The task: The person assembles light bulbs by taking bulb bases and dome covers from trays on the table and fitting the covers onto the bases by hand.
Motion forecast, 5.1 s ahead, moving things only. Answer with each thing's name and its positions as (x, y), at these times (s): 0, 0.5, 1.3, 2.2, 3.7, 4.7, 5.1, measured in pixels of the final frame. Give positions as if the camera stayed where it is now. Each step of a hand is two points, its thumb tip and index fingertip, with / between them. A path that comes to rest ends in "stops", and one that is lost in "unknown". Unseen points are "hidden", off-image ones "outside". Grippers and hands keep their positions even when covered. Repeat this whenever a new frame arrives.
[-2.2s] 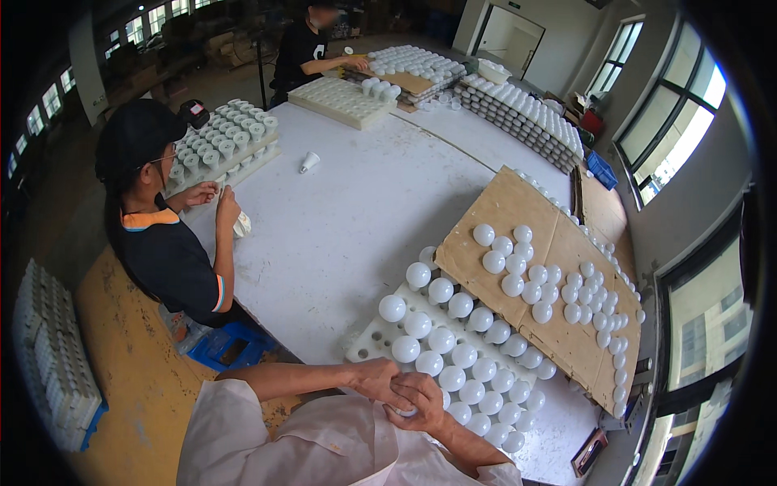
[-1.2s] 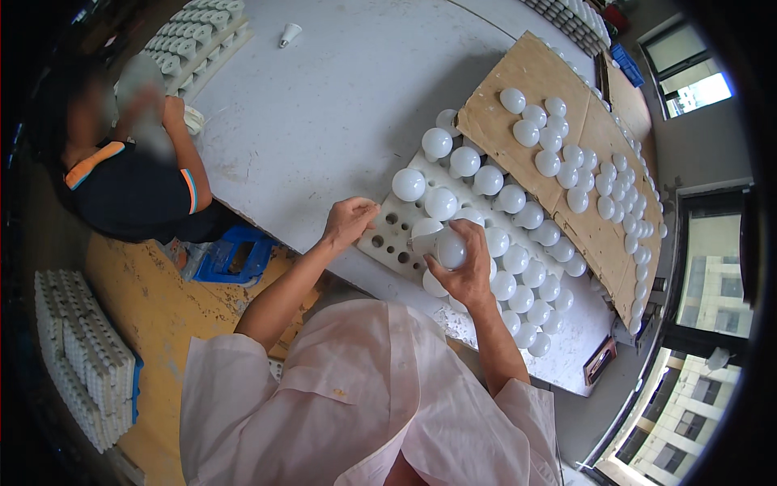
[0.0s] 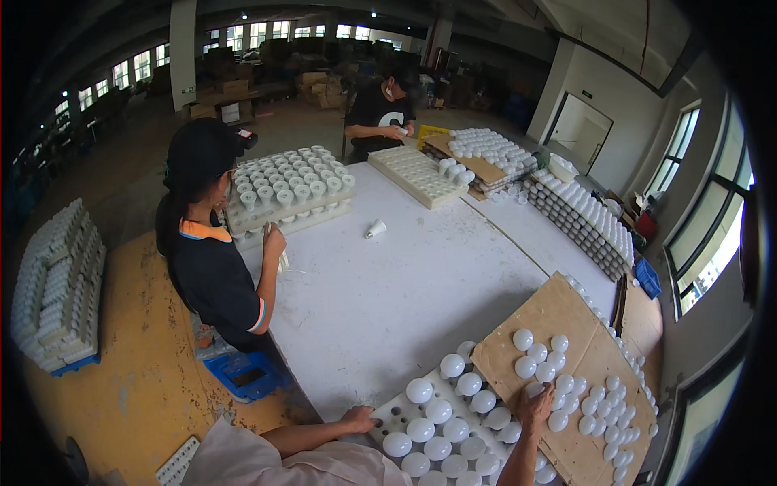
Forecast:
white bulb base: (376, 228) (376, 228) (376, 228) (376, 228) (390, 295) (358, 375) (353, 376)
left hand: (380, 424)/(374, 415) (381, 423)/(376, 415) (383, 424)/(376, 415) (383, 335)/(380, 330) (390, 323)/(387, 313) (360, 394)/(362, 380) (357, 394)/(358, 384)
right hand: (526, 394)/(547, 383) (520, 395)/(539, 388) (522, 395)/(541, 389) (525, 401)/(545, 396) (524, 407)/(546, 405) (520, 395)/(541, 395) (520, 393)/(541, 393)

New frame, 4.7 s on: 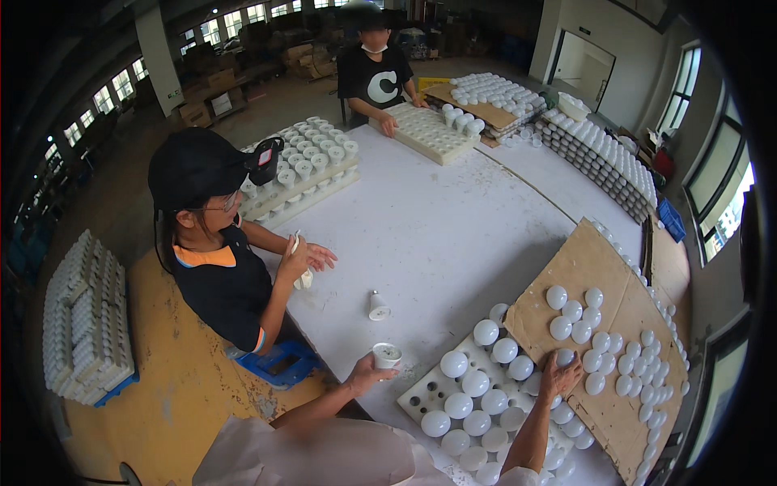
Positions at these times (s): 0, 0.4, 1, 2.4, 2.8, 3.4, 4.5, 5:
white bulb base: (386, 357) (382, 357) (362, 338) (372, 308) (370, 348) (373, 360) (391, 362) (411, 381)
white dome cover: (565, 357) (565, 357) (565, 357) (568, 359) (557, 389) (534, 399) (492, 413) (448, 396)
left hand: (393, 371)/(393, 355) (390, 370)/(390, 359) (372, 348)/(367, 339) (383, 319)/(380, 314) (383, 360)/(382, 351) (380, 373)/(380, 362) (398, 379)/(406, 369) (401, 408)/(421, 386)
right hand: (556, 354)/(577, 353) (556, 352)/(577, 351) (556, 354)/(577, 352) (563, 357)/(583, 355) (573, 389)/(572, 376) (529, 401)/(541, 382) (477, 416)/(509, 395) (428, 416)/(456, 381)

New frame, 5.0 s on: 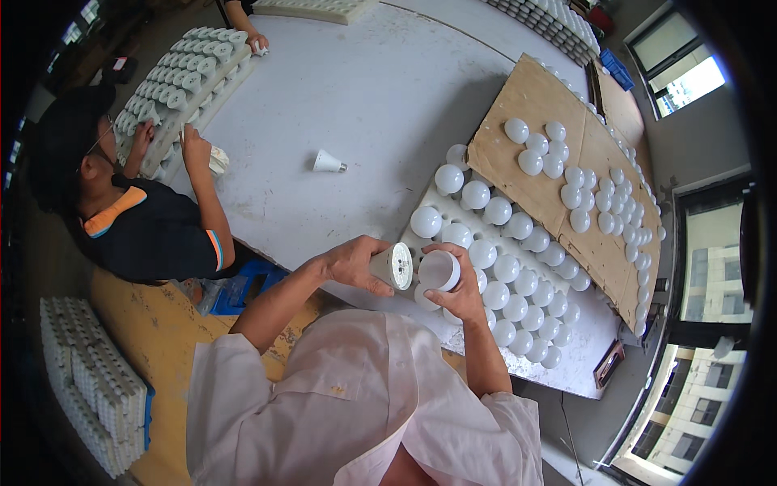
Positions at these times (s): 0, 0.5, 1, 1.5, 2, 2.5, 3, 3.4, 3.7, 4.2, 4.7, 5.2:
white bulb base: (391, 266) (400, 278) (401, 296) (400, 296) (430, 302) (425, 307) (419, 311) (414, 315) (410, 302) (402, 282) hidden hidden
white dome cover: (439, 270) (437, 284) (428, 302) (419, 305) (447, 310) (443, 323) (438, 337) (430, 320) (427, 347) (424, 290) (418, 270) (412, 251)
white bulb base: (328, 162) (328, 162) (328, 162) (328, 162) (328, 162) (328, 162) (328, 162) (328, 162) (328, 162) (328, 162) (329, 180) (311, 201)
left hand: (390, 297)/(401, 264) (396, 307)/(402, 281) (398, 323)/(398, 297) (414, 316)/(400, 297) (445, 320)/(427, 307) (430, 326)/(415, 310) (436, 348)/(412, 325) (425, 336)/(410, 315) (426, 355)/(405, 329) (394, 289)/(390, 268) (322, 195)/(313, 167) (315, 212)/(302, 186)
right hand: (423, 296)/(438, 247) (423, 312)/(431, 263) (415, 328)/(422, 275) (409, 325)/(417, 281) (426, 327)/(444, 287) (415, 323)/(427, 310) (423, 335)/(426, 323) (417, 329)/(428, 300) (412, 344)/(419, 330) (406, 297)/(422, 271) (407, 273)/(407, 249) (476, 239)/(490, 220)

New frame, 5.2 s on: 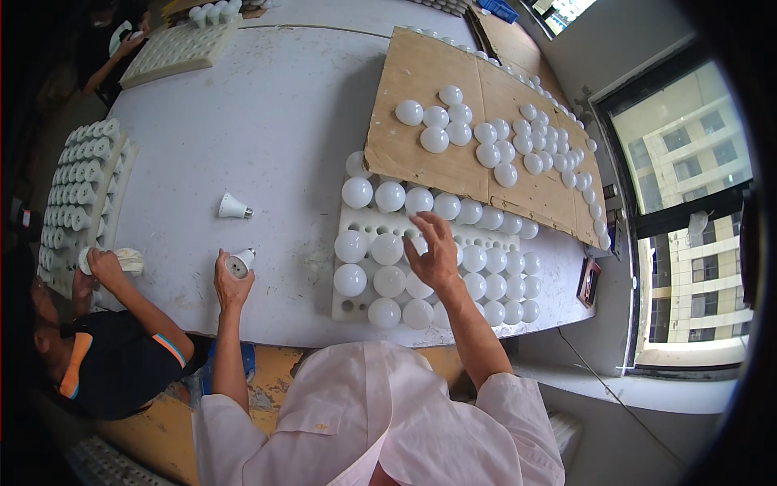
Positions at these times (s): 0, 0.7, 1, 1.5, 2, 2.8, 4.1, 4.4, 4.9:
white bulb base: (239, 264) (289, 303) (290, 306) (385, 334) (375, 346) (366, 357) hidden hidden hidden
white dome cover: (505, 175) (519, 182) (478, 237) (419, 305) (402, 323) (384, 343) hidden (350, 312) (350, 312)
left hand: (249, 269)/(226, 249) (293, 314)/(278, 286) (297, 309)/(278, 290) (381, 343)/(382, 317) (379, 351)/(377, 340) (379, 358)/(369, 347) (355, 282)/(323, 258) (358, 282)/(333, 260) (335, 264)/(321, 262)
right hand: (410, 241)/(416, 217) (510, 187)/(517, 177) (471, 252)/(474, 218) (411, 337)/(406, 285) (396, 354)/(389, 303) (373, 355)/(362, 327) (342, 330)/(327, 315) (389, 361)/(382, 350) (475, 331)/(482, 321)

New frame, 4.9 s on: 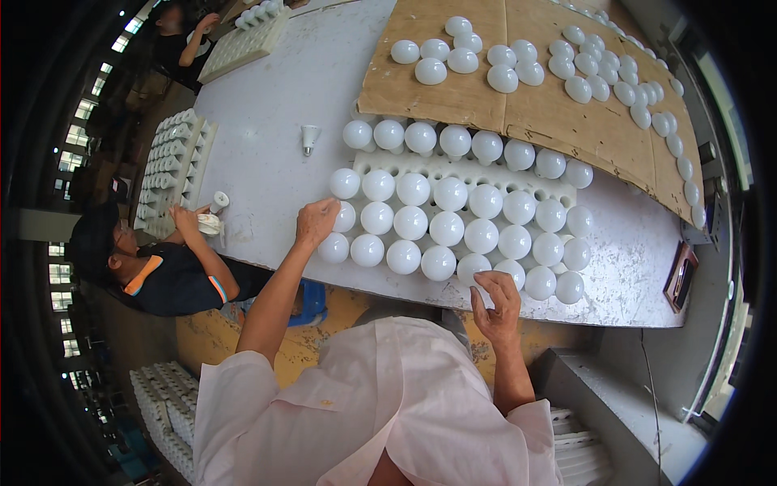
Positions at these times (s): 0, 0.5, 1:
left hand: (339, 204)/(333, 204) (321, 195)/(317, 203) (335, 207)/(341, 212)
right hand: (474, 292)/(477, 279) (534, 276)/(538, 267) (541, 274)/(543, 265)

